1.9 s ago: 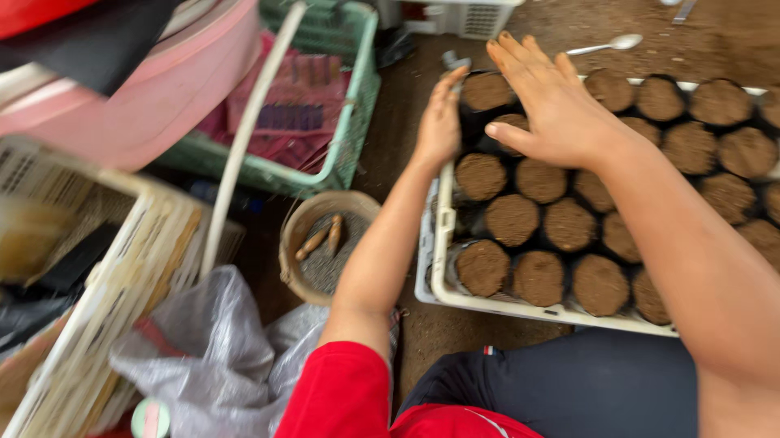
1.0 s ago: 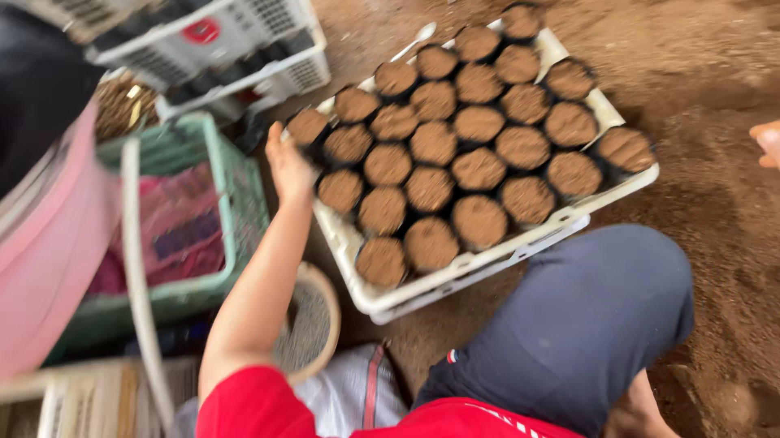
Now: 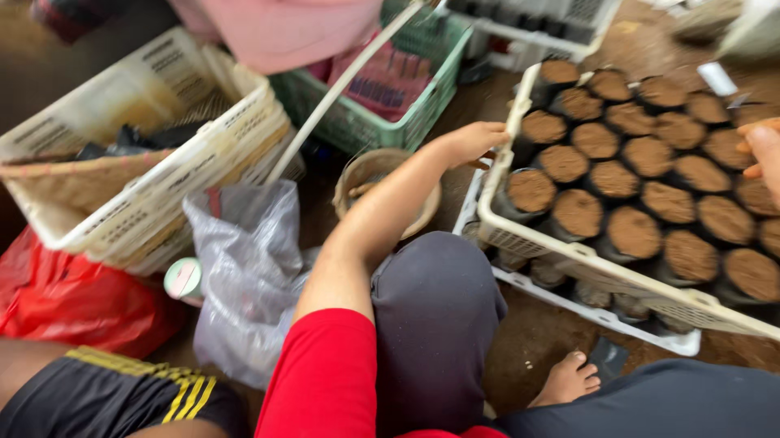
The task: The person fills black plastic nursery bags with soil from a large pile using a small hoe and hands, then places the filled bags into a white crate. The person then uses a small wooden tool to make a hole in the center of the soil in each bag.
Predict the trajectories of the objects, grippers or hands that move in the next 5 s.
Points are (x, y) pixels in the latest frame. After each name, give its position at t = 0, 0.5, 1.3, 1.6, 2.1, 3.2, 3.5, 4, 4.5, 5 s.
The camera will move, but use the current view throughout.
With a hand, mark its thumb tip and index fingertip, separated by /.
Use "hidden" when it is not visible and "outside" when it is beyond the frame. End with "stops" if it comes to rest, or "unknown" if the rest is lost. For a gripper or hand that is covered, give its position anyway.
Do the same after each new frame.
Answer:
small pointed wooden dibber: hidden hidden (448, 196) (567, 120) (557, 136) (549, 137) (552, 139) (548, 141) (634, 124) (626, 144)
left hand: (507, 139)/(512, 143) (360, 216)/(361, 212) (440, 207)/(424, 189) (499, 99)/(498, 88) (488, 73)/(523, 64) (515, 80)/(527, 66) (519, 83)/(530, 70) (526, 77)/(535, 57) (527, 75)/(534, 58) (534, 71)/(541, 54)
right hand: (737, 162)/(736, 163) (574, 317)/(565, 305) (479, 198)/(483, 161) (576, 97)/(595, 85) (564, 96)/(579, 84) (539, 125)/(544, 113) (543, 124)/(568, 110) (560, 116)/(545, 104) (640, 91)/(652, 69) (646, 107)/(654, 97)

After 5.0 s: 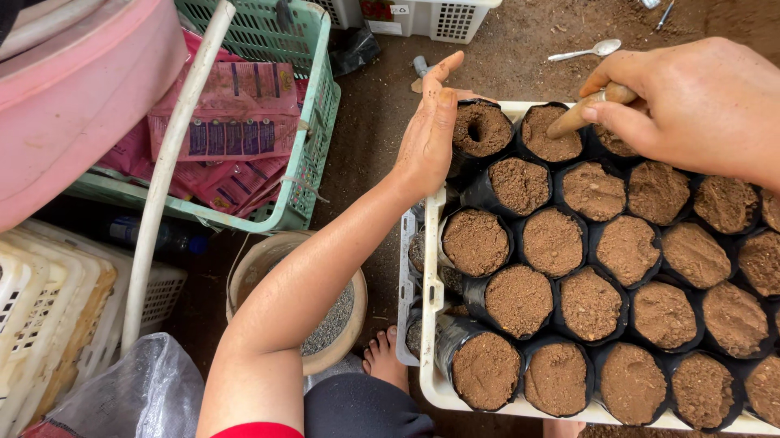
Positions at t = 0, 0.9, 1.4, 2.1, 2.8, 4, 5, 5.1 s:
small pointed wooden dibber: (587, 111) (561, 127) (562, 124) (641, 103) (611, 112) (621, 114) (704, 112) (696, 114)
left hand: (443, 94)/(456, 53) (451, 105)/(451, 63) (453, 101)/(456, 62) (431, 101)/(460, 93) (423, 91)/(464, 82) (442, 87)/(442, 49) (431, 89)/(469, 88) (430, 90)/(468, 90)
right hand: (591, 110)/(601, 91) (543, 144)/(557, 120) (555, 140)/(568, 117) (646, 98)/(655, 76) (599, 122)/(611, 97) (613, 120)/(603, 96) (711, 109)/(722, 95) (702, 110)/(711, 100)

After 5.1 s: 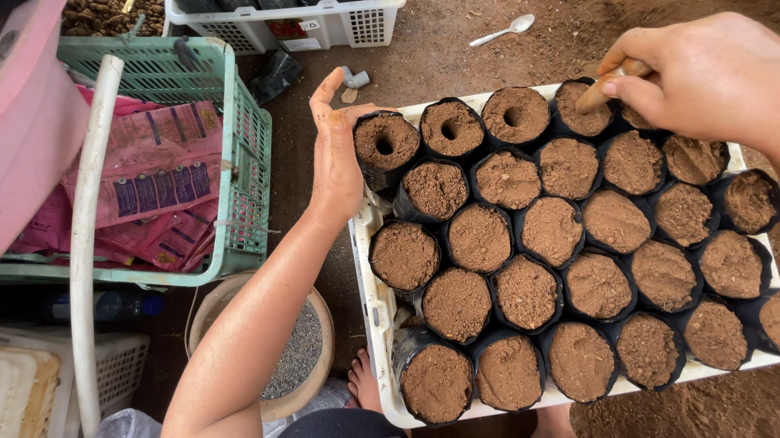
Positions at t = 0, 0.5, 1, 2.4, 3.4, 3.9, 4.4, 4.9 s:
small pointed wooden dibber: (607, 88) (593, 95) (591, 102) (670, 57) (640, 83) (633, 77) (757, 38) (732, 53)
left hand: (335, 119)/(384, 106) (336, 124)/(385, 114) (344, 123)/(387, 112) (308, 118)/(368, 115) (306, 120)/(362, 110) (301, 128)/(309, 85) (297, 122)/(308, 83) (291, 121)/(303, 83)
right hand: (610, 83)/(618, 71) (585, 102)/(590, 82) (579, 116)/(579, 96) (663, 49)/(683, 35) (617, 93)/(631, 82) (632, 83)/(618, 75) (770, 37)/(779, 10) (744, 54)/(751, 32)

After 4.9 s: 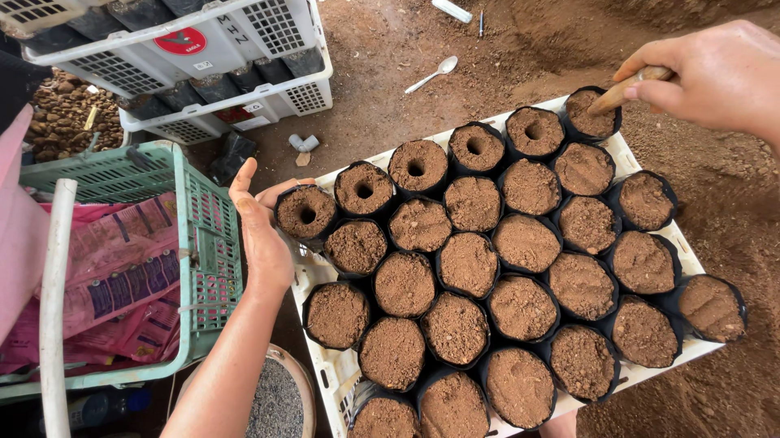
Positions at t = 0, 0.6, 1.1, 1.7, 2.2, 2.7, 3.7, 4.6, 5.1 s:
small pointed wooden dibber: (624, 91) (593, 95) (590, 99) (595, 95) (587, 82) (591, 129) (583, 145) (591, 143) (597, 120)
left hand: (240, 203)/(253, 162) (236, 215)/(248, 174) (270, 223)/(271, 198) (290, 241)/(324, 225) (270, 223)/(303, 208) (262, 220)/(291, 208) (266, 214)/(297, 199) (288, 204)/(288, 196) (288, 203)/(291, 194)
right hand: (633, 92)/(635, 73) (585, 108)/(590, 87) (577, 121)/(575, 100) (584, 102)/(593, 84) (577, 109)/(580, 90) (594, 123)/(605, 108) (570, 152)/(579, 138) (594, 158)/(592, 143) (603, 117)/(600, 97)

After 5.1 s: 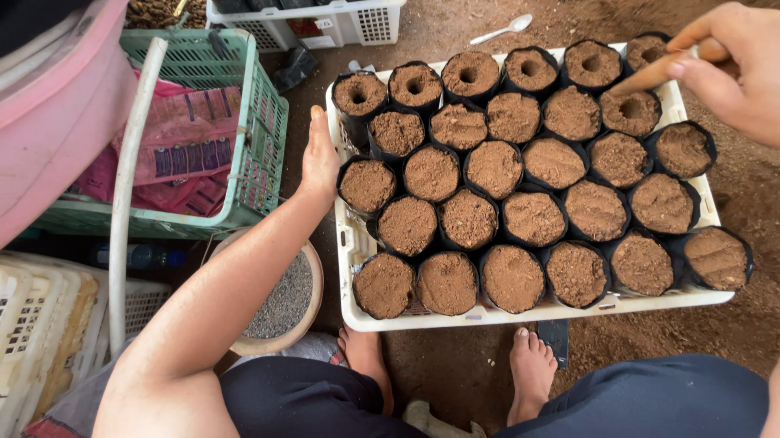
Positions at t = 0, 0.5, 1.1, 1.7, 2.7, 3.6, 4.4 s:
small pointed wooden dibber: (658, 71) (602, 98) (589, 106) (595, 111) (566, 102) (561, 112) (513, 115)
left hand: (315, 116)/(319, 114) (314, 114)/(319, 110) (314, 112)/(316, 107) (322, 120)/(332, 115) (333, 102)/(339, 100) (343, 108)/(360, 103) (345, 116)/(356, 112)
right hand: (666, 66)/(669, 46) (603, 94)/(611, 78) (576, 114)/(589, 97) (595, 120)/(582, 111) (559, 110)/(577, 92) (558, 129)/(551, 114) (513, 118)/(525, 99)

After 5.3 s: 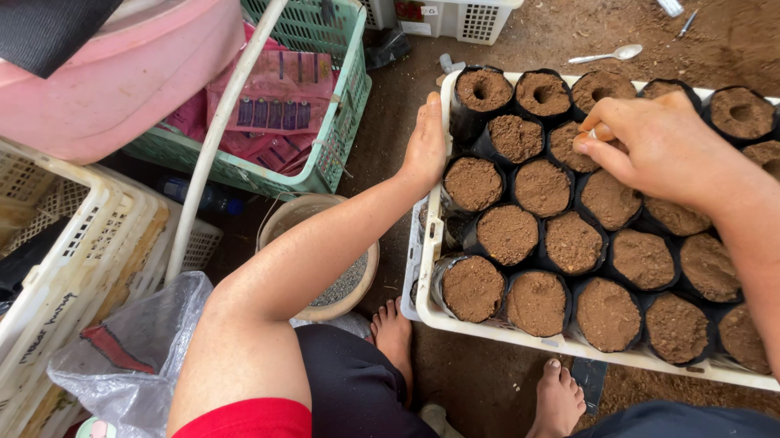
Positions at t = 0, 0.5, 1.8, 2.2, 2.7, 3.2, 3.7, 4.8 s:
small pointed wooden dibber: (594, 136) (606, 134) (533, 130) (522, 130) (553, 135) (527, 171) (512, 179) (535, 179)
left hand: (433, 97)/(443, 99) (434, 99)/(446, 103) (444, 96)/(456, 111) (445, 99)/(451, 105) (447, 184)/(450, 150) (467, 210)/(463, 159) (472, 215)/(467, 156) (474, 224)/(462, 157)
right hand: (579, 145)/(595, 131) (589, 144)/(617, 119) (529, 130)/(544, 118) (513, 139)/(525, 121) (544, 147)/(548, 122) (525, 176)/(552, 153) (505, 186)/(522, 164) (539, 189)/(541, 157)

